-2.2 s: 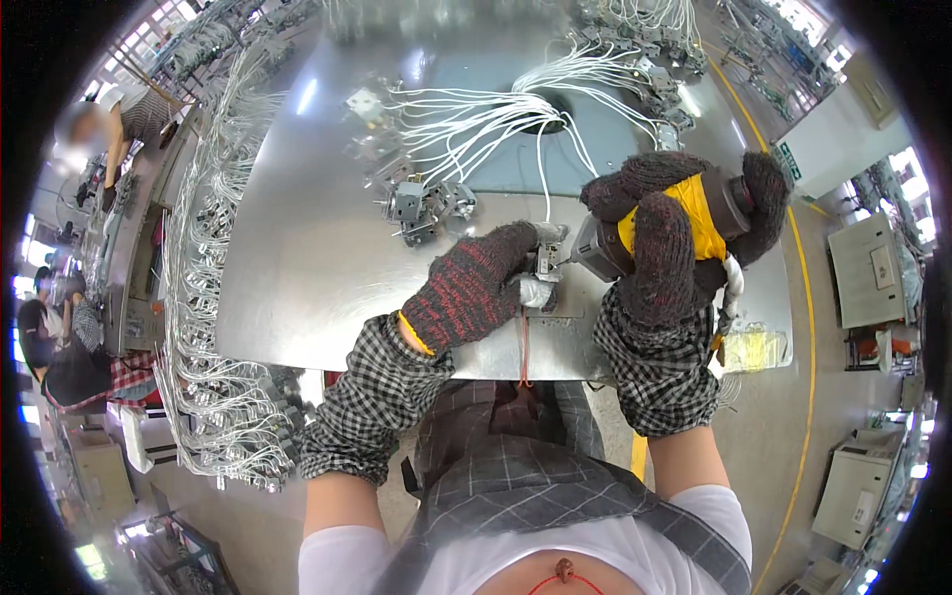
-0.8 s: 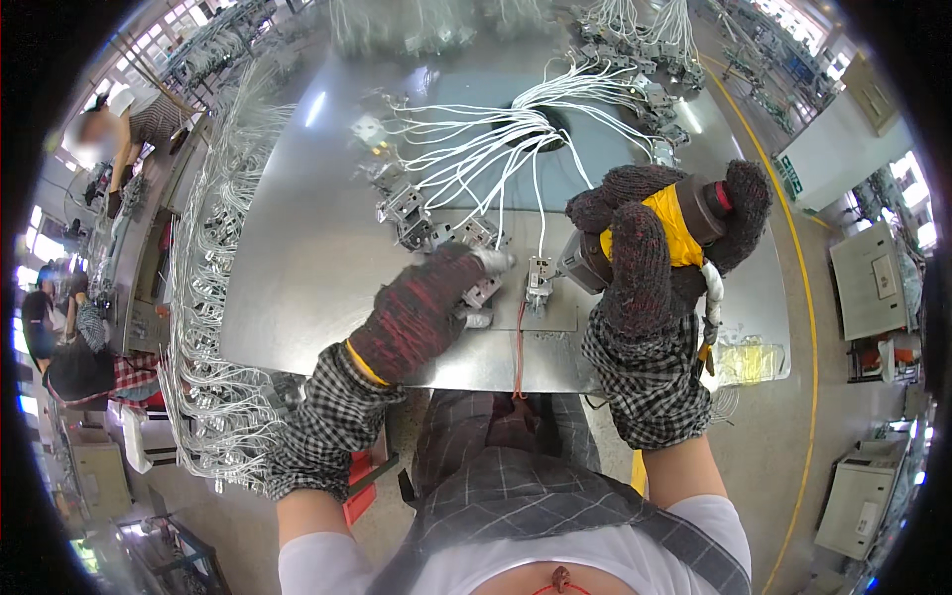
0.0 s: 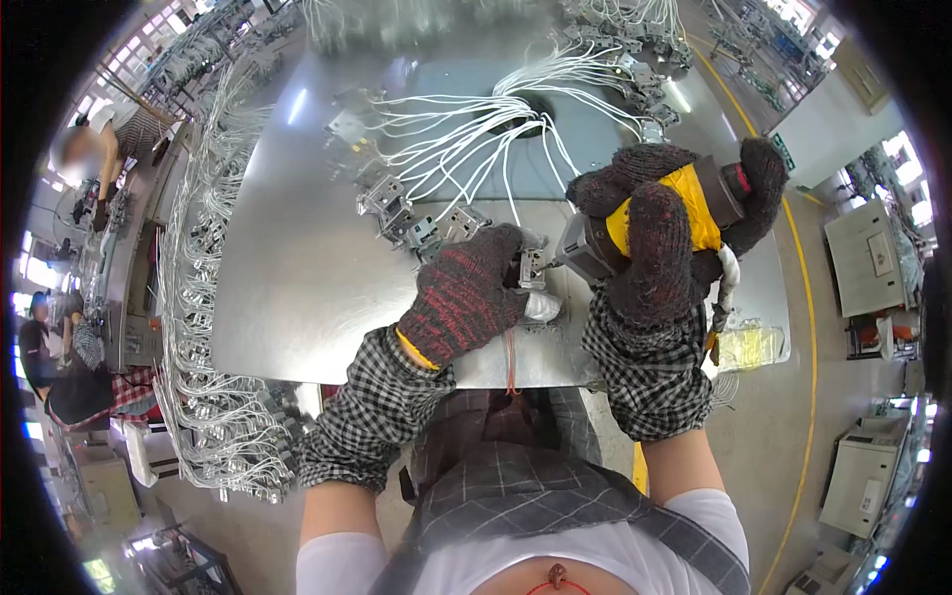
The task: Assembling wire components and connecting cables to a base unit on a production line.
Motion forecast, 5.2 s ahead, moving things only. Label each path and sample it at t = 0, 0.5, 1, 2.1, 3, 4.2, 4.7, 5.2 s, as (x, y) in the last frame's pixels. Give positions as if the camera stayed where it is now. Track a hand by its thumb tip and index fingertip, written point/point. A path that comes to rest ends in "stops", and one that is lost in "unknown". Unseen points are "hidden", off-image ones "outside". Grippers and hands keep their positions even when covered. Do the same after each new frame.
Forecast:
electric screwdriver with yellow tape: (663, 217) (635, 225) (644, 228) (637, 232) (663, 217) (630, 225) (629, 221) (629, 232)
metal thermostat with white wire: hidden hidden hidden (464, 216) (525, 269) stops
left hand: (549, 306)/(517, 251) (551, 308)/(518, 243) (396, 251)/(424, 200) (461, 205)/(460, 169) (529, 300)/(525, 240) (469, 241)/(449, 203) (406, 261)/(399, 209) (453, 246)/(441, 222)
right hand: (649, 195)/(735, 133) (636, 206)/(697, 140) (620, 209)/(736, 141) (582, 219)/(679, 150) (669, 195)/(772, 141) (592, 209)/(695, 138) (603, 201)/(694, 135) (601, 211)/(717, 144)

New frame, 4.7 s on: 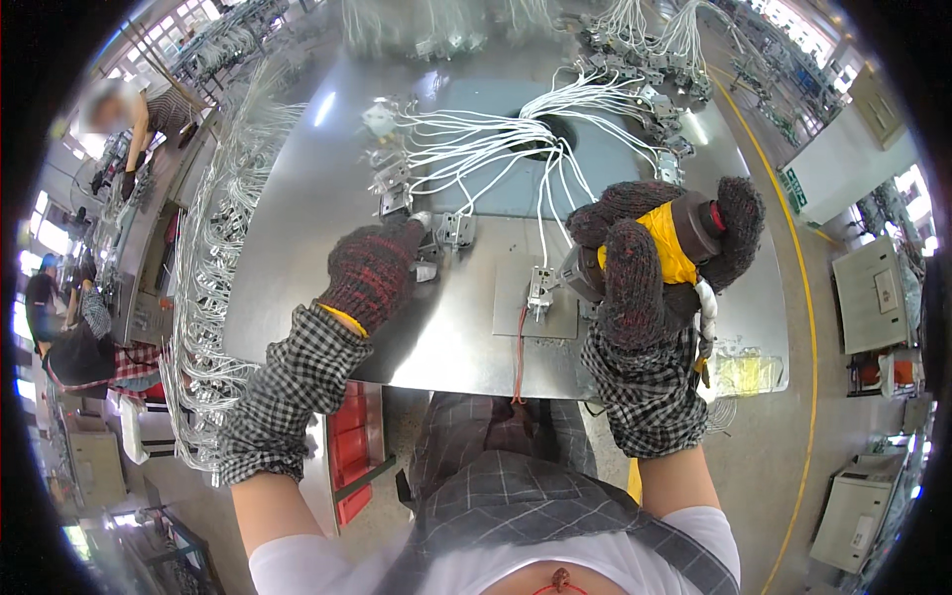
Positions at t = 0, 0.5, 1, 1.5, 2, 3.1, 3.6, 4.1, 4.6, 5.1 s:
electric screwdriver with yellow tape: (646, 244) (645, 253) (652, 238) (678, 237) (648, 244) (666, 236) (661, 245) (656, 243) stops
metal thermostat with white wire: hidden (461, 247) (499, 288) (547, 284) (540, 290) (540, 290) hidden hidden hidden hidden
metal thermostat with white wire: hidden hidden hidden hidden (455, 239) (546, 283) stops
metal thermostat with white wire: hidden hidden hidden hidden hidden hidden (466, 272) (466, 272) (464, 270) (477, 243)
left hand: (427, 267)/(425, 216) (478, 256)/(467, 231) (510, 322)/(518, 261) (555, 321)/(539, 269) (441, 255)/(468, 201) (530, 296)/(546, 261) (433, 244)/(435, 199) (455, 234)/(470, 207) (450, 286)/(471, 253) (475, 279)/(484, 221)
right hand: (623, 223)/(709, 169) (622, 232)/(730, 178) (645, 214)/(729, 156) (672, 217)/(758, 172) (618, 227)/(707, 165) (657, 211)/(753, 165) (613, 224)/(704, 160) (622, 227)/(718, 164) (633, 217)/(731, 164) (630, 221)/(719, 163)

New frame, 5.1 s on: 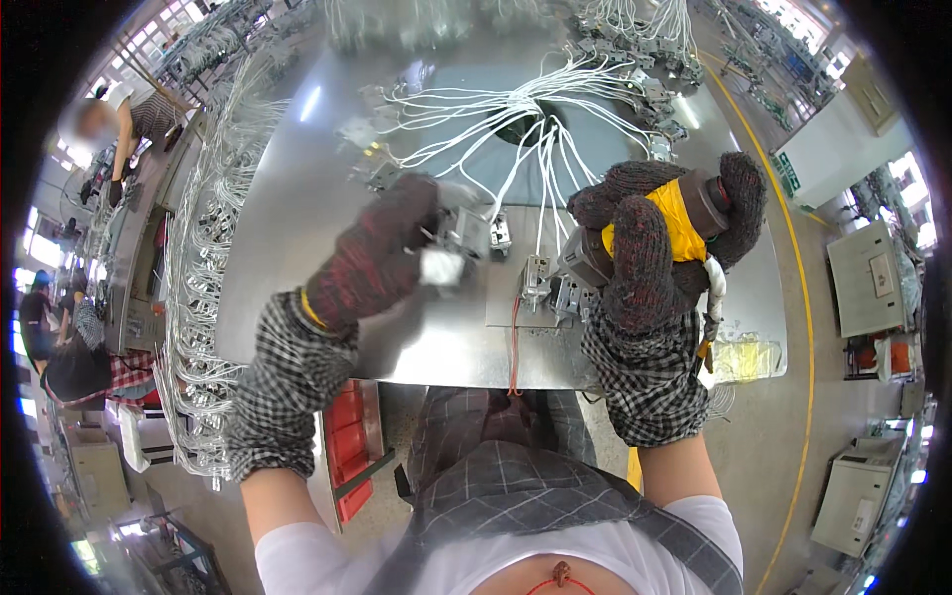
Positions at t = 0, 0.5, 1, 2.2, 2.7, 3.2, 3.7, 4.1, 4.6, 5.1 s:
electric screwdriver with yellow tape: (649, 226) (656, 223) (704, 213) (673, 226) (653, 235) (661, 214) (665, 227) (646, 237) (651, 232) (680, 223)
metal thermostat with white wire: (467, 234) (508, 250) (499, 287) hidden hidden hidden hidden hidden hidden hidden
metal thermostat with white wire: hidden hidden (461, 262) (536, 268) (543, 272) (541, 277) (541, 277) hidden hidden hidden
metal thermostat with white wire: hidden hidden hidden hidden hidden (509, 273) (527, 268) (534, 272) stops
metal thermostat with white wire: hidden hidden hidden (478, 216) (478, 216) (478, 216) (478, 216) (478, 216) (471, 235) (521, 263)
left hand: (466, 269)/(474, 211) (496, 272)/(503, 216) (449, 287)/(455, 237) (549, 313)/(531, 244) (555, 320)/(540, 244) (535, 313)/(525, 244) (547, 310)/(529, 245) (544, 310)/(528, 249) (484, 261)/(484, 213) (537, 305)/(525, 239)
right hand: (624, 206)/(714, 147) (624, 212)/(717, 149) (711, 183)/(789, 155) (686, 202)/(749, 162) (623, 213)/(730, 157) (657, 195)/(746, 145) (673, 201)/(758, 158) (621, 216)/(736, 162) (630, 206)/(733, 155) (685, 189)/(766, 158)

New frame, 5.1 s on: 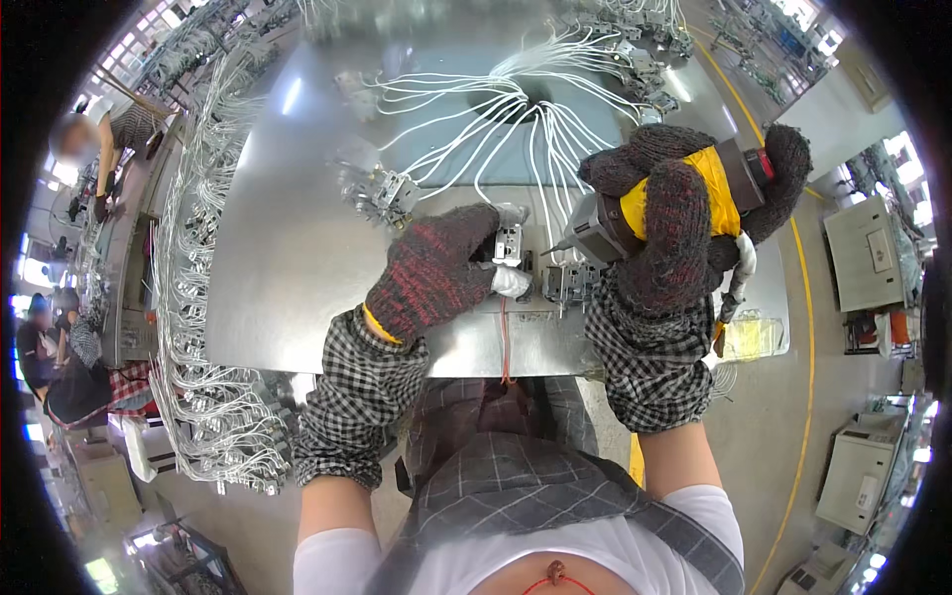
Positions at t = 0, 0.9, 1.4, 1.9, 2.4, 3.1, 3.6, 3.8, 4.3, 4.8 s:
electric screwdriver with yellow tape: (677, 198) (696, 188) (671, 200) (640, 216) (721, 198) (641, 219) (645, 226) (714, 204) (647, 215) (644, 220)
metal thermostat with white wire: (507, 245) (510, 253) (527, 253) (524, 257) hidden hidden hidden hidden hidden hidden
metal thermostat with white wire: hidden hidden hidden (482, 252) (551, 258) (523, 258) (522, 262) hidden hidden hidden
metal thermostat with white wire: hidden hidden hidden hidden hidden hidden (426, 230) (541, 267) (525, 259) (524, 259)
metal thermostat with white wire: hidden hidden hidden hidden hidden hidden hidden (408, 210) (408, 210) (463, 252)
left hand: (525, 290)/(510, 220) (530, 286)/(525, 223) (545, 291)/(537, 225) (522, 302)/(509, 210) (570, 309)/(561, 226) (545, 306)/(539, 232) (462, 250)/(450, 188) (555, 306)/(549, 227) (547, 308)/(528, 233) (466, 256)/(473, 211)
right hand: (681, 159)/(769, 127) (700, 157)/(795, 132) (669, 176)/(768, 128) (592, 201)/(730, 122) (731, 172)/(809, 142) (601, 203)/(698, 146) (704, 210)/(664, 155) (744, 179)/(807, 140) (630, 197)/(747, 136) (597, 199)/(700, 145)

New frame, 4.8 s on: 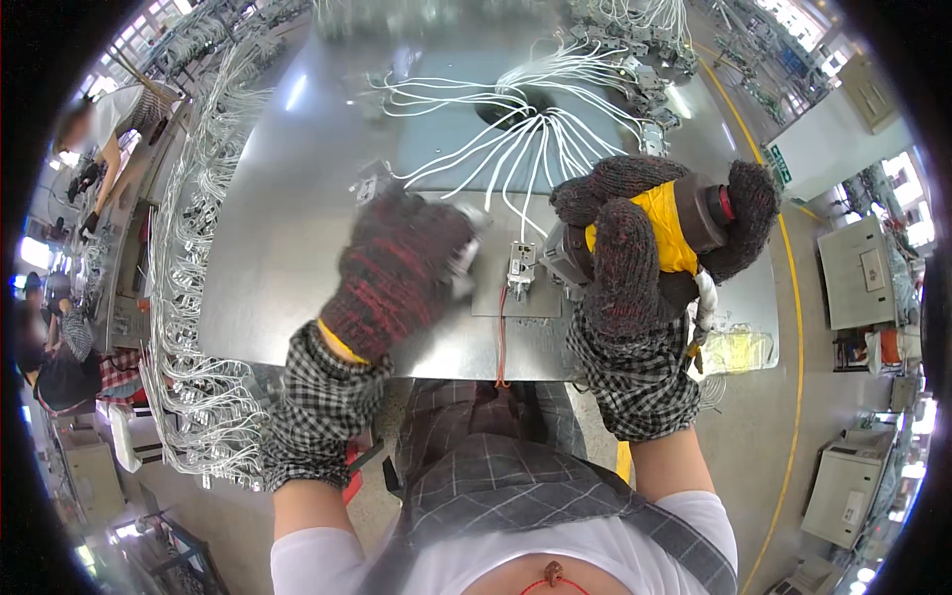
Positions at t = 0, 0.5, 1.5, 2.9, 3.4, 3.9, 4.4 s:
electric screwdriver with yellow tape: (640, 231) (681, 218) (666, 242) (684, 221) (640, 228) (640, 221) (664, 216)
metal thermostat with white wire: (461, 256) (516, 257) (527, 271) (527, 271) hidden hidden hidden
metal thermostat with white wire: hidden hidden (438, 243) (506, 258) (522, 268) stops
metal thermostat with white wire: hidden hidden hidden hidden hidden (463, 221) (531, 259)
left hand: (463, 260)/(472, 216) (535, 298)/(515, 239) (460, 271)/(484, 219) (531, 303)/(523, 225) (455, 199)/(451, 147) (466, 247)/(468, 198) (542, 304)/(521, 239)
right hand: (596, 209)/(696, 161) (683, 189)/(789, 160) (636, 217)/(763, 171) (704, 203)/(786, 168) (702, 210)/(650, 161) (689, 183)/(643, 139) (675, 185)/(758, 154)

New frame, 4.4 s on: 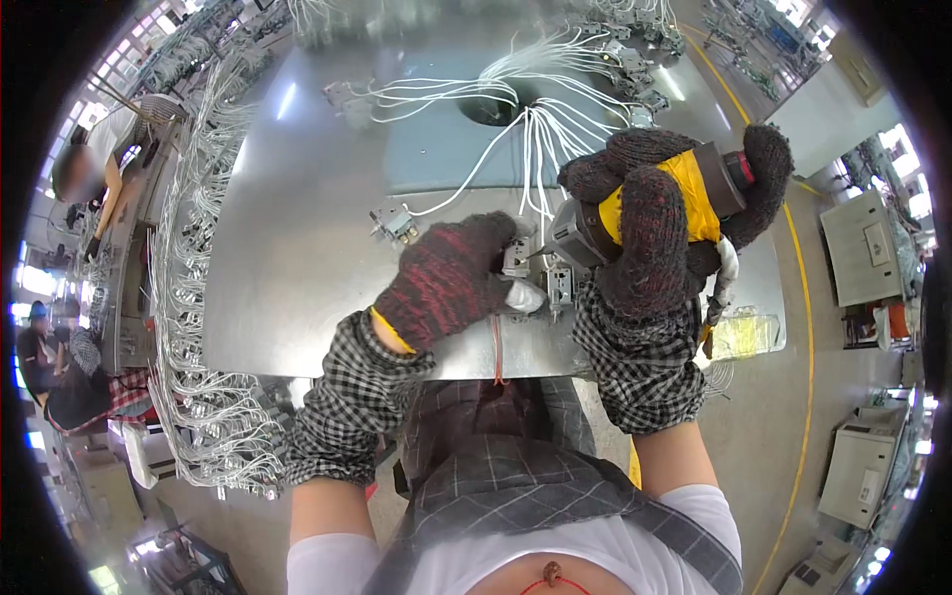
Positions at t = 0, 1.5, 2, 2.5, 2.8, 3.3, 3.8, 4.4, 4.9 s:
electric screwdriver with yellow tape: (654, 204) (643, 204) (644, 201) (664, 198) (654, 209) (585, 218) (571, 208) (634, 202) (685, 189)
metal thermostat with white wire: (394, 225) (434, 236) (445, 237) (509, 243) (517, 262) hidden hidden (517, 258) hidden
metal thermostat with white wire: hidden hidden hidden hidden hidden hidden hidden (430, 219) (489, 239)
left hand: (540, 299)/(516, 235) (435, 258)/(437, 199) (462, 250)/(464, 217) (526, 280)/(507, 221) (532, 296)/(508, 240) (439, 124)/(452, 73) (440, 158)/(429, 133) (458, 260)/(450, 197) (517, 270)/(501, 206)
right hand: (663, 171)/(751, 132) (591, 185)/(712, 119) (640, 161)/(729, 115) (652, 166)/(754, 128) (635, 182)/(738, 125) (533, 208)/(580, 174) (537, 181)/(567, 164) (588, 191)/(688, 121) (719, 158)/(789, 126)

